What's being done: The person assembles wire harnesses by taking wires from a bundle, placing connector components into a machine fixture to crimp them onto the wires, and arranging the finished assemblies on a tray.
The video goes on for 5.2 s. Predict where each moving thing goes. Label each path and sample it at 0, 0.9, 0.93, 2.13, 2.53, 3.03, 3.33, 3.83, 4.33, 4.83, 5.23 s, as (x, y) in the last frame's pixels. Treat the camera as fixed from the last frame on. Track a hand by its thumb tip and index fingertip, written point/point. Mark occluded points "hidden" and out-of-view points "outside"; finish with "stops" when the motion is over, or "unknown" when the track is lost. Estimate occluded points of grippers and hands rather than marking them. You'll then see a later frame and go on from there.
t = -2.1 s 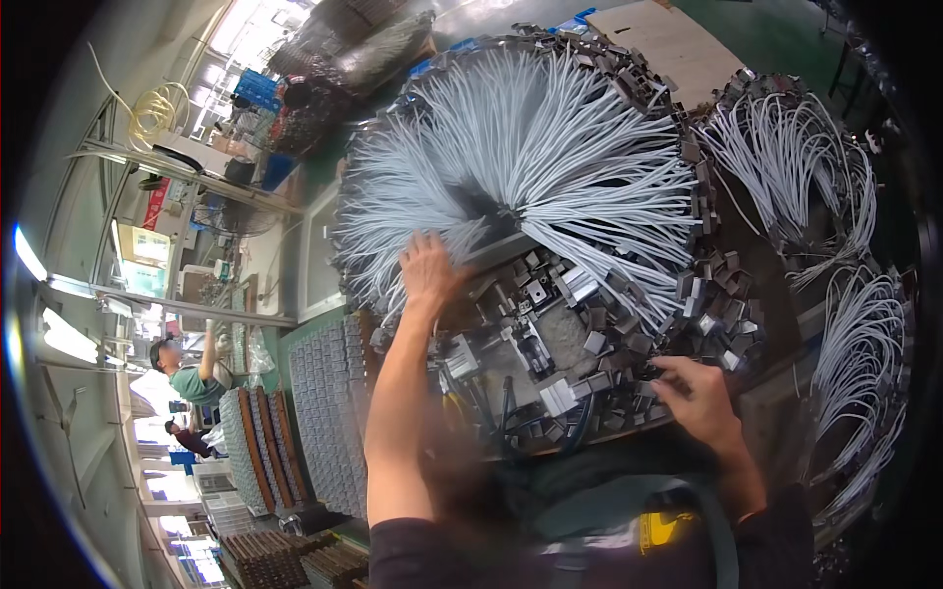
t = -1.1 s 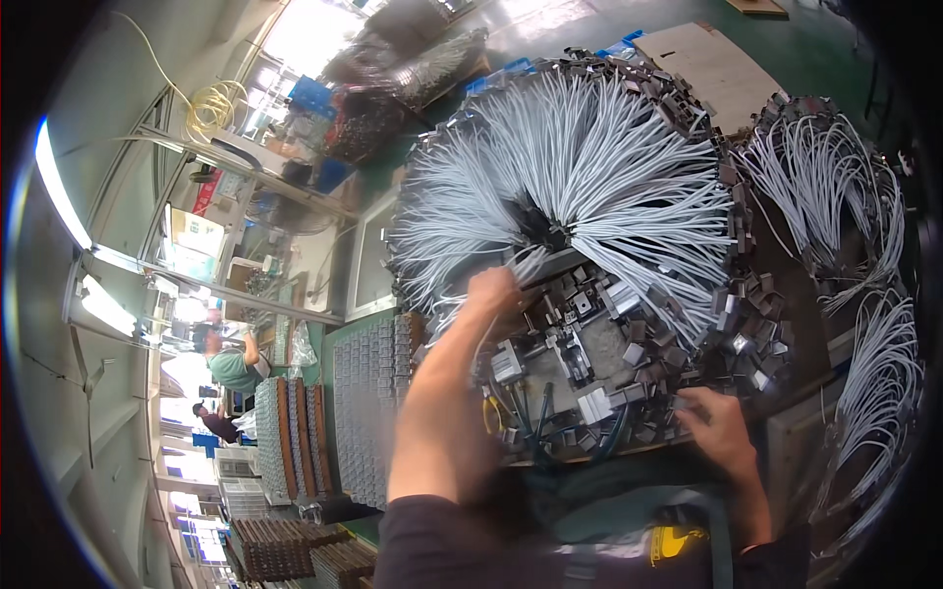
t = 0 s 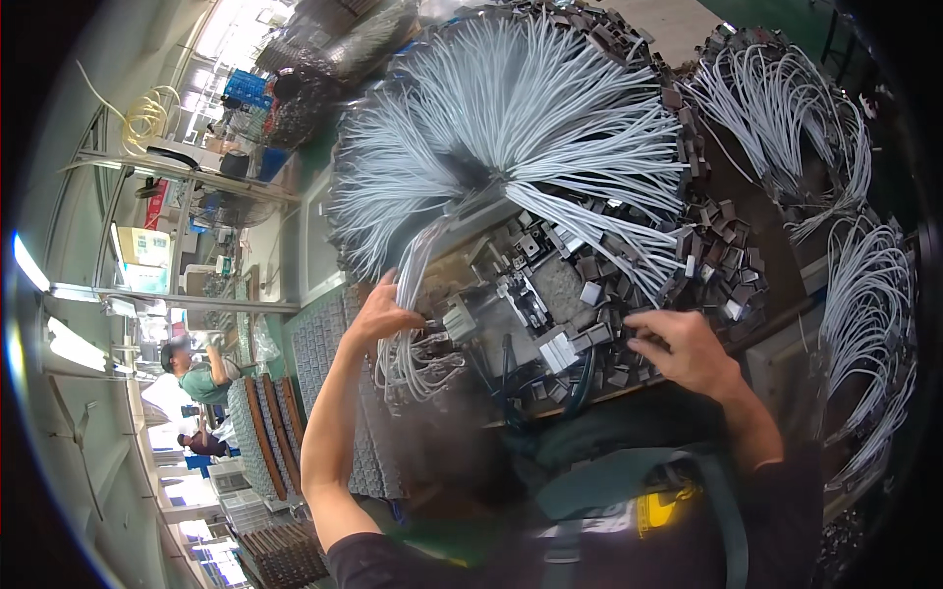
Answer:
bundle of white wires with connectors: (408, 294) (424, 269) (426, 270) (791, 452) hidden (889, 437) (890, 453) (853, 452) hidden hidden hidden
small bunch of white wires: (589, 225) (589, 225) (589, 225) (589, 225) (589, 225) (589, 225) (589, 225) (589, 225) (579, 193) (537, 180) (540, 201)
left hand: (418, 317)/(412, 300) (432, 289)/(422, 278) (433, 291)/(425, 283) (711, 414)/(721, 381) unknown
right hand: (636, 343)/(632, 318) (539, 228)/(517, 201) (540, 226)/(519, 199) (727, 428)/(741, 389) unknown

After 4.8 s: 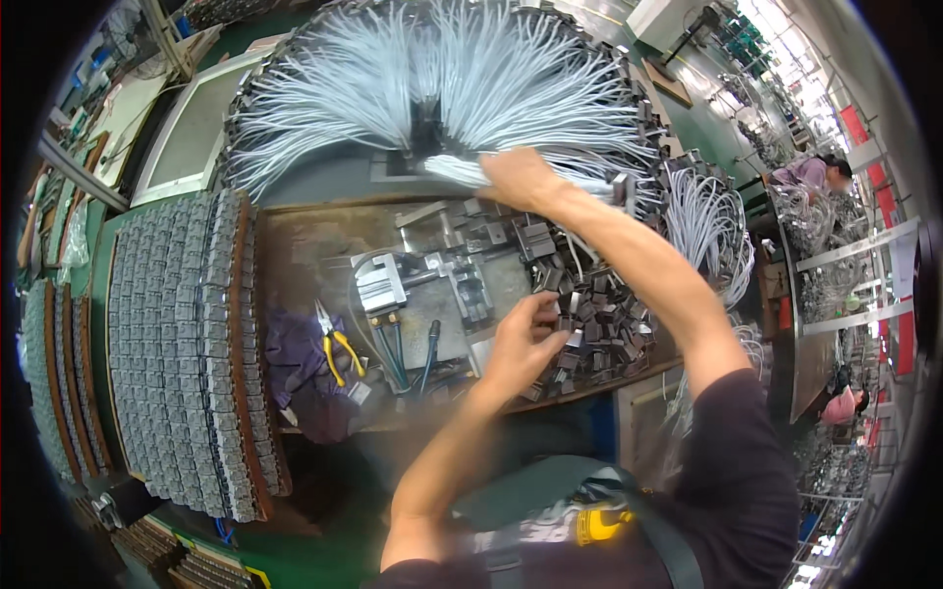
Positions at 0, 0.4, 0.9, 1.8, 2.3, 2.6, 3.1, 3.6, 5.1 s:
small bunch of white wires: (508, 175) (503, 195) (516, 199) (523, 203) stops
white sleeved wire: hidden hidden hidden (558, 251) (533, 244) (531, 244) (527, 240) (513, 232) (482, 210)
left hand: (564, 335)/(551, 294) (524, 352)/(511, 320) (519, 365)/(507, 339) (582, 334)/(581, 303) (549, 333)/(551, 314) (544, 338)/(546, 316) (537, 335)/(542, 323) (497, 370)/(505, 366) (143, 422)/(111, 392)
right hand: (481, 198)/(497, 172) (522, 202)/(512, 182) (568, 256)/(560, 238) (591, 302)/(590, 283) (554, 359)/(556, 327) (582, 338)/(581, 301) (566, 330)/(561, 299) (531, 327)/(530, 306) (524, 336)/(517, 319)

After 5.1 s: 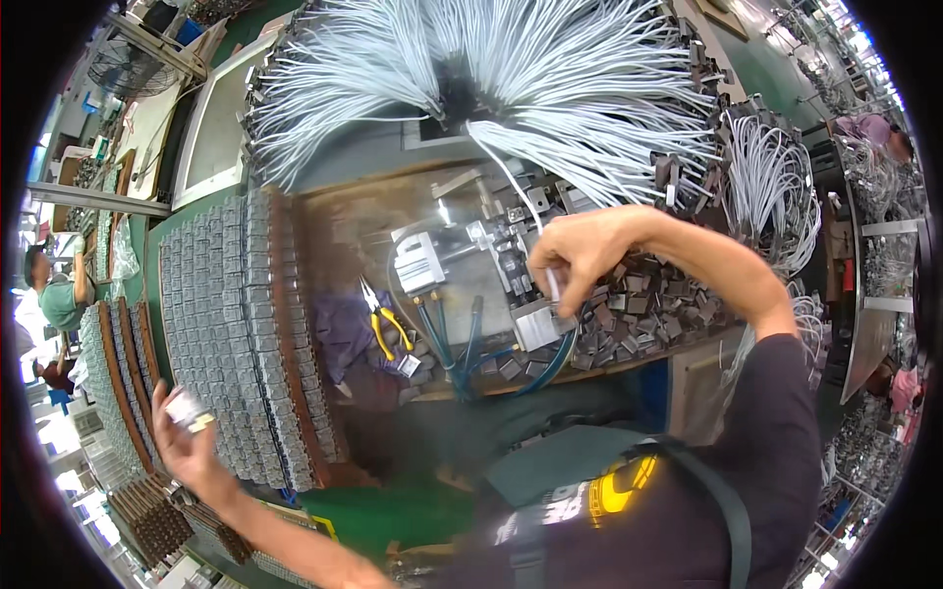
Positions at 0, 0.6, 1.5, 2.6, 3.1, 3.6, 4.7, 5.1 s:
white sleeved wire: (516, 184) (534, 186) (516, 184) (500, 171) (489, 158) stops
white sleeved wire: hidden hidden hidden hidden hidden (566, 178) (546, 190) (578, 182)
small gray connector block: (187, 411) (519, 308) (510, 313) (523, 281) (513, 250) stops
left hand: (203, 419)/(172, 398) (522, 332)/(513, 277) (514, 333)/(487, 294) (475, 277)/(452, 264) (472, 289)/(452, 270) (384, 307)/(370, 290) (204, 444)/(196, 426) (180, 441)/(166, 435)
right hand: (569, 314)/(564, 293) (541, 302)/(516, 269) (505, 282)/(516, 271) (521, 271)/(517, 234) (559, 194)/(562, 161) (579, 198)/(563, 182) (590, 300)/(573, 272) (630, 266)/(636, 253)

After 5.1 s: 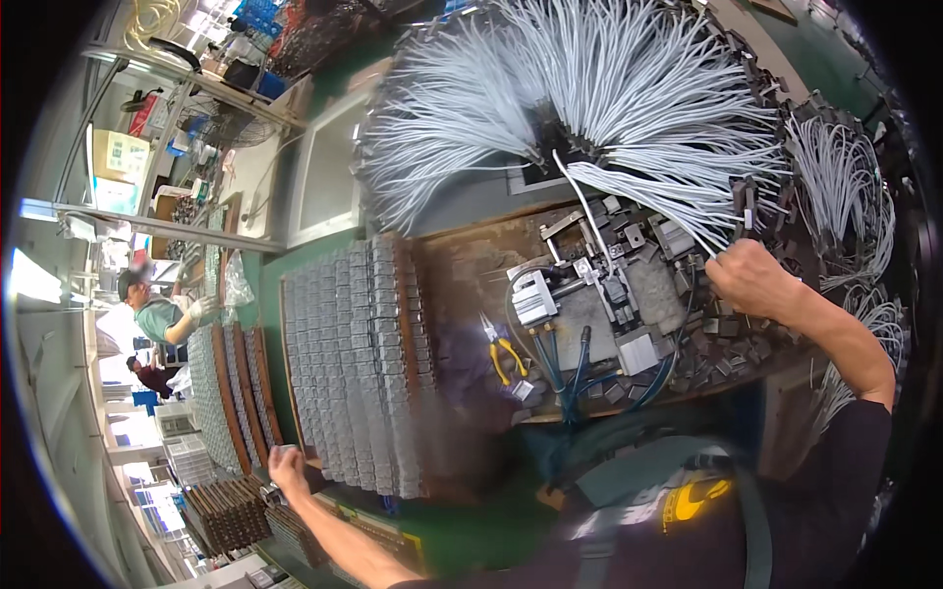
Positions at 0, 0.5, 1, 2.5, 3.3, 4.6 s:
white sleeved wire: (584, 206) (584, 206) (534, 210) (477, 197) stops
white sleeved wire: (670, 216) (659, 228) (641, 216) (626, 240) (627, 230) (611, 223)
small gray connector block: (614, 290) (614, 290) (490, 288) (444, 257) stops
small gray connector block: (280, 455) (584, 284) (570, 285) (604, 358) (608, 339) hidden
left hand: (290, 447)/(275, 440) (581, 309)/(576, 253) (570, 306)/(568, 264) (611, 375)/(605, 325) (610, 338)/(595, 322) (605, 289)/(578, 249)
right hand: (722, 293)/(726, 280) (694, 327)/(681, 304) (655, 319)/(645, 287) (628, 352)/(619, 323) (610, 329)/(619, 302) (707, 252)/(698, 229)

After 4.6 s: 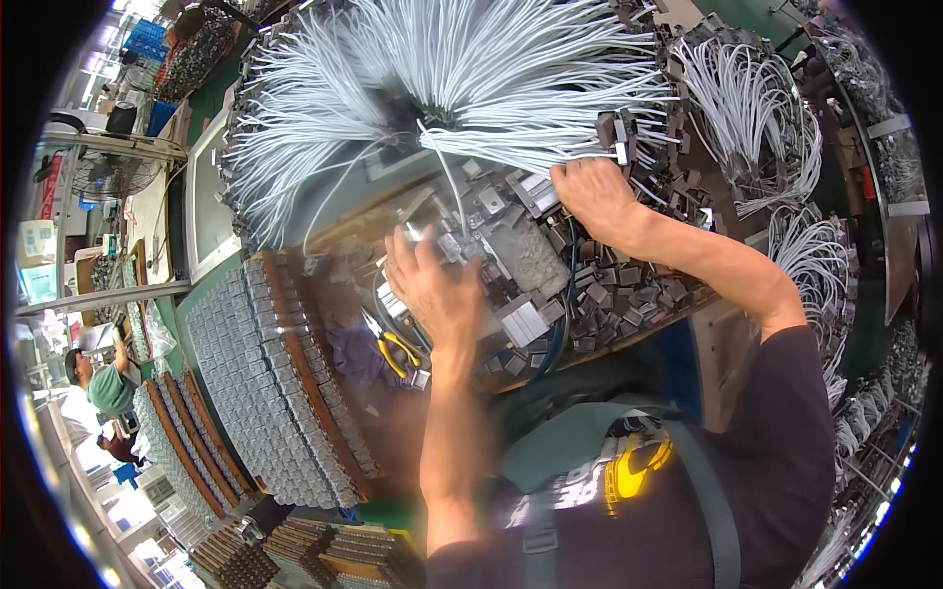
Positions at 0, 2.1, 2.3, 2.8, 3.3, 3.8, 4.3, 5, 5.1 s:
white sleeved wire: (452, 188) (452, 188) (452, 188) (452, 188) (452, 188) (452, 188) (452, 188) (441, 180) (408, 179)
white sleeved wire: hidden hidden hidden (510, 192) (513, 191) (502, 211) (506, 187) (493, 193) (485, 194)
small gray connector block: hidden (479, 264) (479, 264) (479, 264) (479, 264) (479, 264) (479, 264) (465, 242) (441, 245)
small gray connector block: hidden hidden hidden hidden hidden hidden (228, 490) (484, 252) (444, 250)
left hand: (471, 263)/(428, 229) (504, 301)/(494, 285) (505, 303)/(493, 286) (469, 325)/(457, 309) (252, 481)/(241, 477) (254, 476)/(245, 466) (231, 480)/(226, 476) (497, 276)/(491, 227) (464, 271)/(452, 226)
right hand: (586, 198)/(571, 176) (593, 197)/(592, 191) (588, 195)/(592, 189) (550, 209)/(557, 200) (580, 234)/(555, 201) (553, 294)/(532, 266) (594, 262)/(576, 233) (584, 294)/(568, 274) (560, 297)/(541, 273)

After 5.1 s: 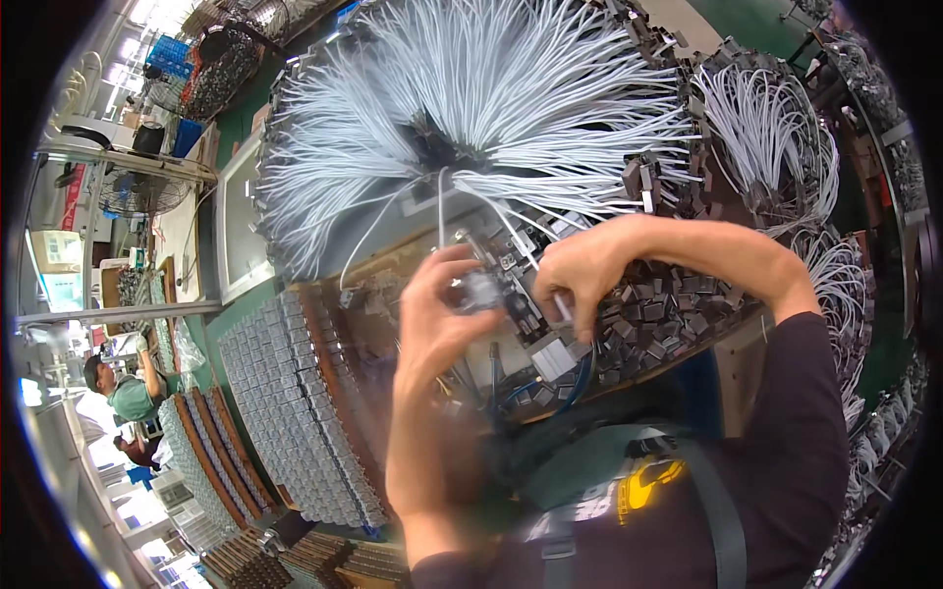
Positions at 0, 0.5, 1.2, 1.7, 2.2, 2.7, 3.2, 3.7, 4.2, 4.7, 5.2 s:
white sleeved wire: (441, 218) (394, 234) stops
white sleeved wire: (516, 236) (498, 247) (498, 247) (489, 250) (480, 246) (500, 245) (504, 244) (499, 239) (474, 233) (468, 242) (468, 242)
small gray connector block: (473, 286) (363, 299) stops
small gray connector block: (477, 292) (508, 345) (509, 352) (504, 362) (501, 360) (516, 352) (517, 342) (520, 325) (526, 319) (501, 301) (501, 301)
left hand: (497, 312)/(485, 268) (523, 361)/(501, 316) (517, 371)/(499, 318) (520, 381)/(495, 337) (514, 376)/(478, 335) (525, 360)/(504, 334) (529, 349)/(506, 328) (519, 318)/(500, 306) (477, 349)/(458, 334) (463, 348)/(444, 334) (318, 426)/(302, 416)
right hand: (587, 336)/(569, 312) (536, 340)/(512, 318) (526, 341)/(498, 316) (524, 351)/(498, 324) (512, 336)/(510, 325) (516, 324)/(525, 318) (521, 320)/(532, 311) (525, 341)/(530, 299) (523, 312)/(518, 284) (579, 299)/(565, 236) (600, 294)/(585, 266)

